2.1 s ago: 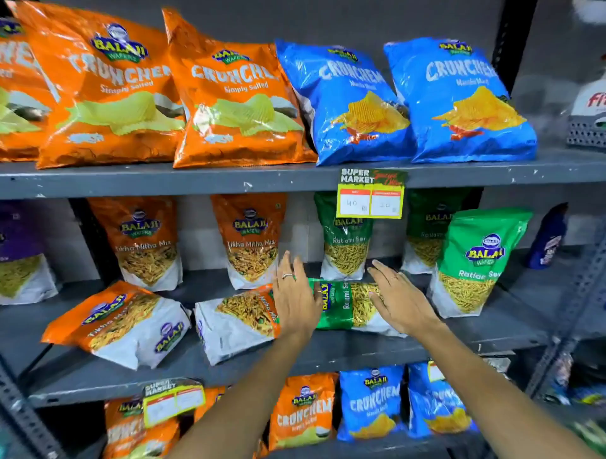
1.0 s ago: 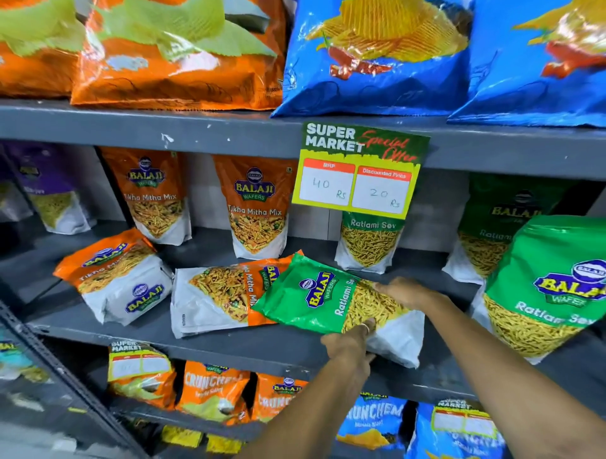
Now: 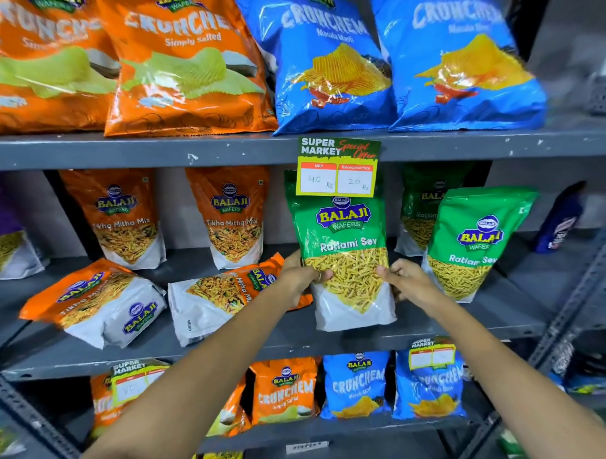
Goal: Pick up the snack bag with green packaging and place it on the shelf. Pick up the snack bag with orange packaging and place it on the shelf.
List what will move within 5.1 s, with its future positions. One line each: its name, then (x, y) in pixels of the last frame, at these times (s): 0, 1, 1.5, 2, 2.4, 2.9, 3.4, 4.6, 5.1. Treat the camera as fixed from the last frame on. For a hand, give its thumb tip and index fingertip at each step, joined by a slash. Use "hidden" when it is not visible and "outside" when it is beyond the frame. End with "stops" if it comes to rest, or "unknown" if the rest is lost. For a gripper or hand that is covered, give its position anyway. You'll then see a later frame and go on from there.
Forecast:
green Ratlami Sev snack bag: (346, 248) (360, 249) stops
orange Tikha Mitha Mix snack bag: (232, 297) (232, 297) (232, 297) (236, 297) (235, 314) (258, 315) (255, 284) (237, 255) (237, 253)
right hand: (375, 268)/(386, 278) (377, 273)/(384, 269) (324, 282)/(327, 278) (252, 312)/(260, 319) (250, 314)/(264, 323) (277, 331)/(281, 324) (277, 303)/(283, 291) (269, 269)/(278, 257) (240, 289)/(240, 281)

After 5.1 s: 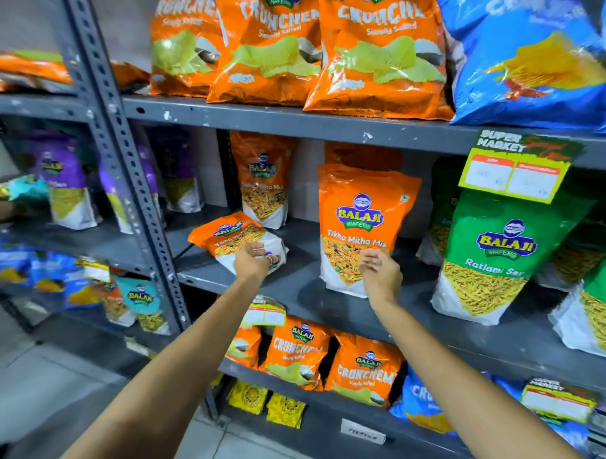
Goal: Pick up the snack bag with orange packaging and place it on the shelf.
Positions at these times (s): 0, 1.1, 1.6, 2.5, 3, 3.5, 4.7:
orange Tikha Mitha Mix snack bag: (237, 241) (236, 242) (233, 252) (248, 217) (245, 220) (240, 212) (234, 208)
left hand: (273, 256)/(263, 249) (248, 252)/(237, 265) (239, 269)/(228, 274) (232, 262)/(230, 235) (229, 259)/(229, 252) (226, 248)/(227, 241) (339, 278)/(328, 273)
right hand: (361, 264)/(361, 257) (265, 240)/(279, 250) (257, 257)/(271, 266) (260, 261)/(273, 249) (255, 260)/(266, 248) (249, 254)/(261, 244) (372, 285)/(384, 274)

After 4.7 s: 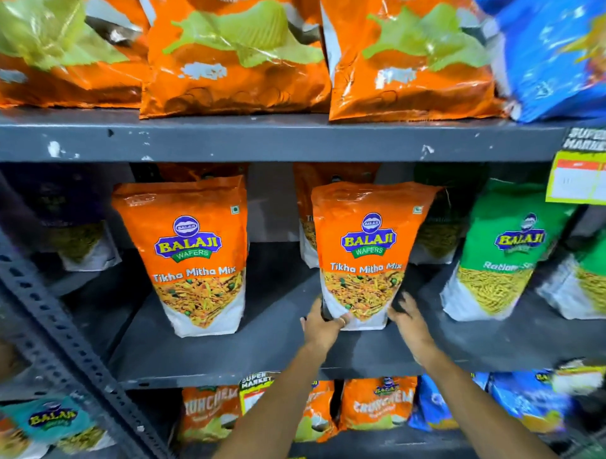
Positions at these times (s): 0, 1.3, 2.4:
green Ratlami Sev snack bag: (507, 257) (507, 257) (483, 256)
orange Tikha Mitha Mix snack bag: (366, 257) (348, 257) (348, 257)
left hand: (348, 314)/(328, 307) (394, 310)/(377, 299) (453, 307)/(438, 298)
right hand: (384, 309)/(389, 292) (492, 296)/(491, 294) (496, 308)/(489, 299)

